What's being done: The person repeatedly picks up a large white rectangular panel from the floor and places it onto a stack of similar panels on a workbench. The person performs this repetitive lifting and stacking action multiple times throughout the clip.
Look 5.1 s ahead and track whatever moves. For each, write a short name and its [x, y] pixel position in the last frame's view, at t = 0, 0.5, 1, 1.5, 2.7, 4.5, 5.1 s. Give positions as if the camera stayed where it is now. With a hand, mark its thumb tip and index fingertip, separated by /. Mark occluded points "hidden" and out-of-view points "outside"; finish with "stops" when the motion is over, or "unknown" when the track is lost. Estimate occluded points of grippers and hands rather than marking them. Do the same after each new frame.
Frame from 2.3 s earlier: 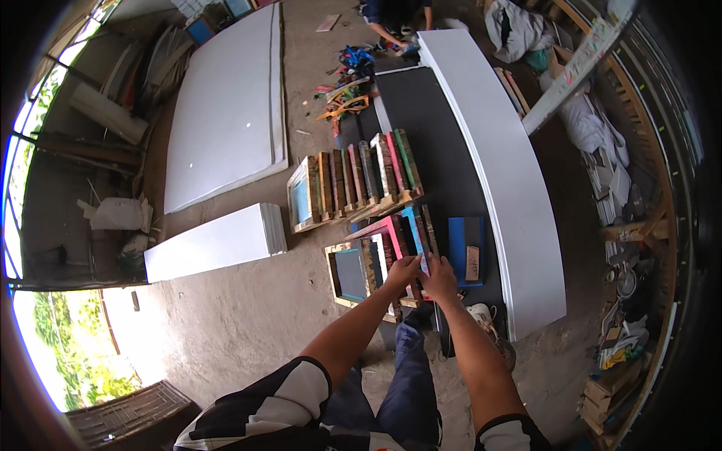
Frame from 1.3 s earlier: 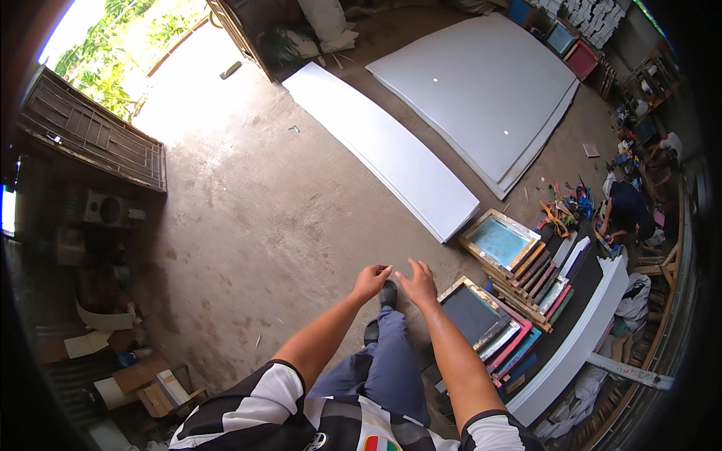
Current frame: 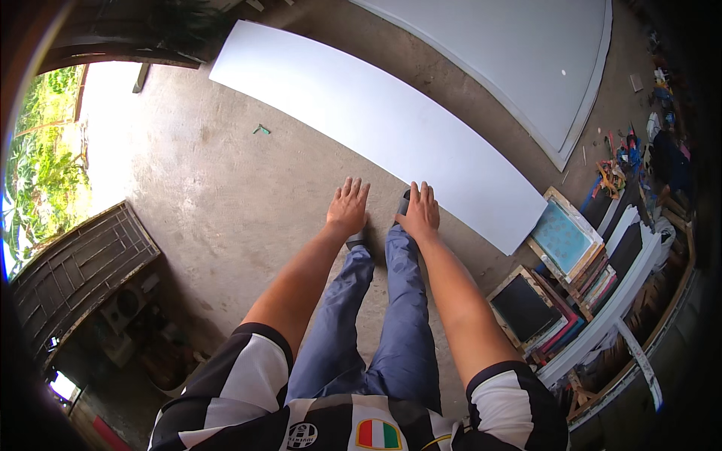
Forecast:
bundle of long white panels: [384, 118] [387, 127] [395, 124] [405, 134] [417, 244] [520, 392] [581, 395]
left hand: [367, 215]/[365, 183] [363, 172]/[379, 141] [363, 150]/[387, 132] [391, 150]/[401, 143] [382, 244]/[403, 233] [537, 396]/[539, 392] [592, 392]/[594, 392]
right hand: [398, 216]/[417, 182] [412, 182]/[416, 158] [427, 182]/[428, 160] [453, 190]/[452, 173] [454, 314]/[467, 293] [492, 435]/[504, 430] [546, 433]/[556, 431]

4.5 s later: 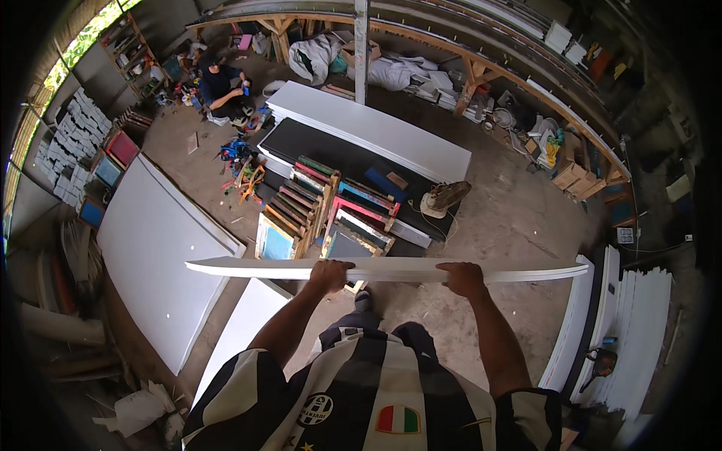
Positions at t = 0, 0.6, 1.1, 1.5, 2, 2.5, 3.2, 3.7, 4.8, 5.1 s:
bundle of long white panels: [384, 268] [402, 149] [390, 125] [382, 146] [379, 153] [393, 167] [402, 164] [386, 157] [378, 149] [381, 157]
left hand: [344, 277]/[353, 266] [376, 143]/[382, 133] [365, 116]/[375, 107] [365, 138]/[375, 132] [350, 146]/[346, 156] [363, 146]/[355, 152] [366, 143]/[351, 145] [353, 145]/[349, 155] [364, 148]/[361, 162] [362, 150]/[362, 165]
right hand: [442, 287]/[438, 268] [469, 161]/[462, 144] [434, 140]/[427, 125] [423, 167]/[417, 150] [402, 161]/[397, 148] [416, 162]/[422, 151] [476, 184]/[496, 186] [463, 186]/[476, 189] [460, 188]/[467, 194] [458, 188]/[464, 193]

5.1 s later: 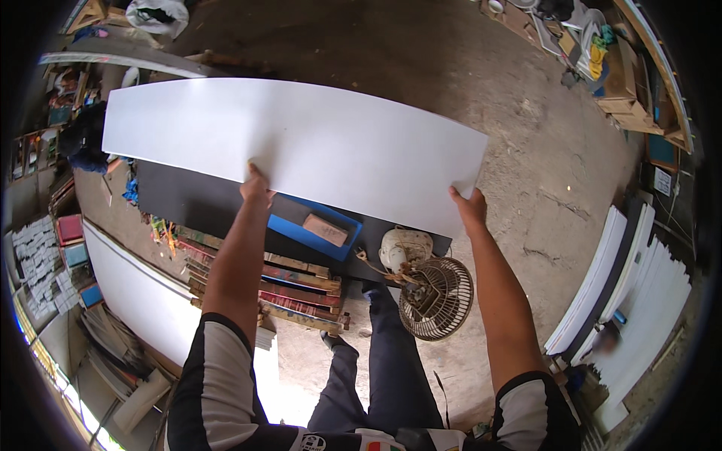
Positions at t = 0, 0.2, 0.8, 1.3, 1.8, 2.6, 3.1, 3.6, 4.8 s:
bundle of long white panels: [296, 138] [299, 139] [201, 108] stops
bundle of long white panels: [261, 373] [261, 373] [261, 373] [261, 373] [261, 373] [261, 373] [261, 373] [261, 373] [258, 387]
left hand: [251, 160]/[264, 181] [252, 160]/[262, 174] [293, 201]/[302, 207] [284, 326]/[296, 319] [284, 401]/[291, 394] [278, 406]/[281, 403] [284, 404]/[283, 402] [290, 395]/[279, 393] [268, 400]/[260, 394]
right hand: [451, 189]/[463, 189] [450, 189]/[464, 190] [400, 203]/[413, 175] [292, 329]/[284, 305] [290, 403]/[273, 393] [283, 406]/[269, 398] [283, 406]/[268, 399] [279, 381]/[268, 379] [262, 390]/[257, 387]

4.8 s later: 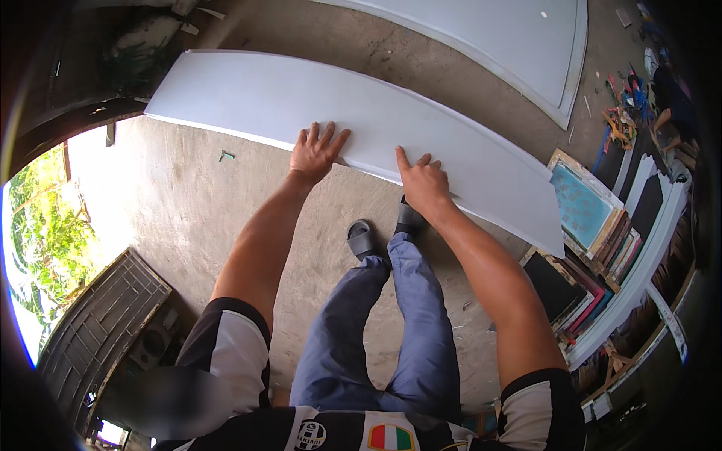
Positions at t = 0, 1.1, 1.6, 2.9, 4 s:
bundle of long white panels: [367, 122] [346, 145] [361, 225] [484, 370] [582, 386]
left hand: [329, 148]/[348, 128] [297, 145]/[314, 131] [328, 227]/[346, 213] [487, 383]/[496, 375] [598, 385]/[596, 384]
right hand: [415, 175]/[405, 149] [432, 196]/[427, 175] [428, 265]/[423, 241] [468, 422]/[480, 410] [559, 425]/[571, 415]

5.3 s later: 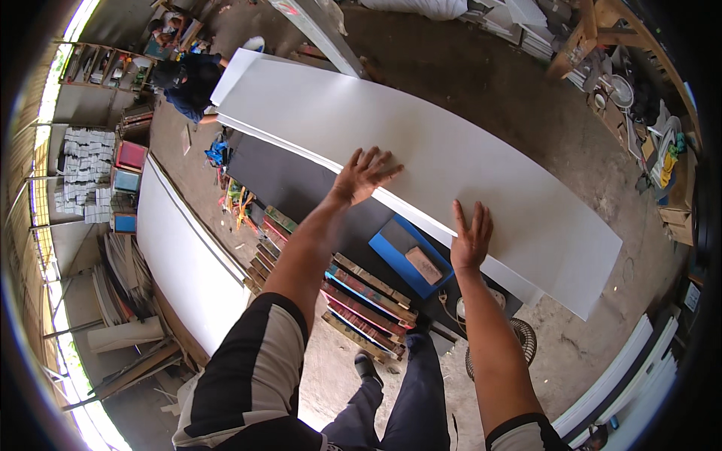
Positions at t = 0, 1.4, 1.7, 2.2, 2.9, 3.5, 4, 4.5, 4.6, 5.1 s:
bundle of long white panels: [426, 158] [467, 186] [457, 180] [422, 167] [429, 176] [417, 156] [295, 178] stops
left hand: [378, 179]/[403, 167] [375, 170]/[343, 182] [370, 170]/[347, 173] [357, 162]/[327, 165] [373, 171]/[375, 176] [397, 195]/[401, 205] [352, 283]/[365, 281] [295, 382]/[306, 375] [290, 395]/[298, 388] [276, 416]/[274, 411]
right hand: [466, 228]/[458, 202] [587, 279]/[592, 287] [583, 280]/[585, 280] [569, 289]/[570, 286] [553, 271]/[548, 273] [480, 251]/[503, 226] [362, 313]/[353, 285] [310, 389]/[292, 374] [304, 401]/[285, 388] [287, 419]/[269, 408]

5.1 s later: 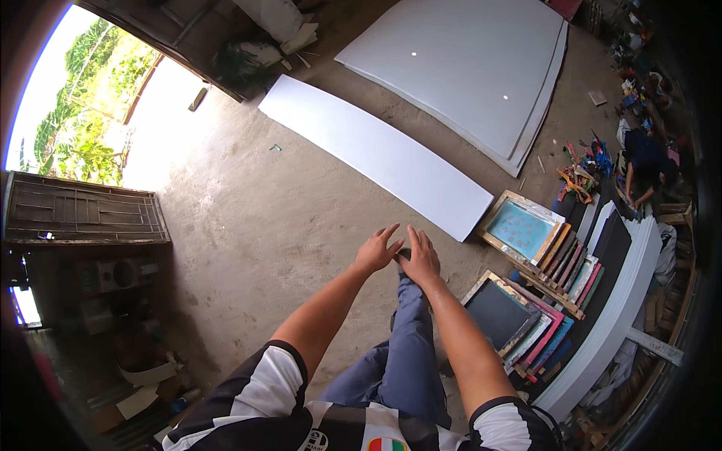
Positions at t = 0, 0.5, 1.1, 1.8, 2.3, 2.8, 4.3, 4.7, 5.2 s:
bundle of long white panels: [378, 152] [378, 152] [365, 153] [368, 147] [364, 137] [368, 138] [387, 230] [389, 299] [426, 378]
left hand: [403, 242]/[396, 224] [360, 195]/[356, 177] unknown
right hand: [397, 257]/[412, 225] [371, 208]/[383, 183] [377, 182]/[378, 167] [375, 176]/[369, 159] [387, 161]/[387, 151] [396, 162]/[398, 160] [402, 301]/[411, 283] [371, 369]/[387, 360] [389, 428]/[408, 425]

